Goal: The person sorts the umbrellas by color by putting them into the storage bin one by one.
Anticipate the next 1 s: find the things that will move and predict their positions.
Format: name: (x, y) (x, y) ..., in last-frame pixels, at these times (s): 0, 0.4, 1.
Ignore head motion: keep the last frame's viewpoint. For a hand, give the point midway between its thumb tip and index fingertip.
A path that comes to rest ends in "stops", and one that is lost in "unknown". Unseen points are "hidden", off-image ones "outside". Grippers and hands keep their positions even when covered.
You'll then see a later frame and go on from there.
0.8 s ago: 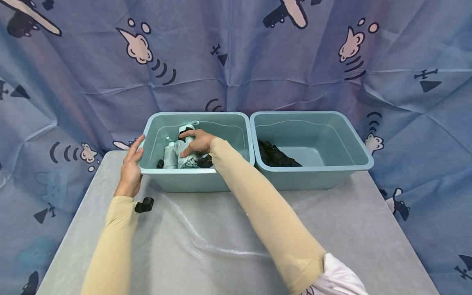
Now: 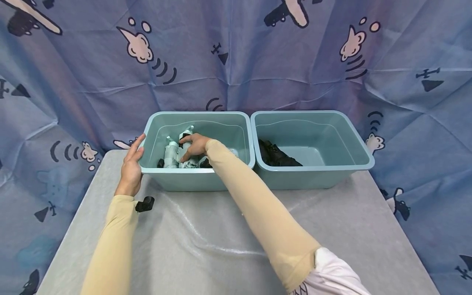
right hand: (188, 151) (186, 151) (192, 135)

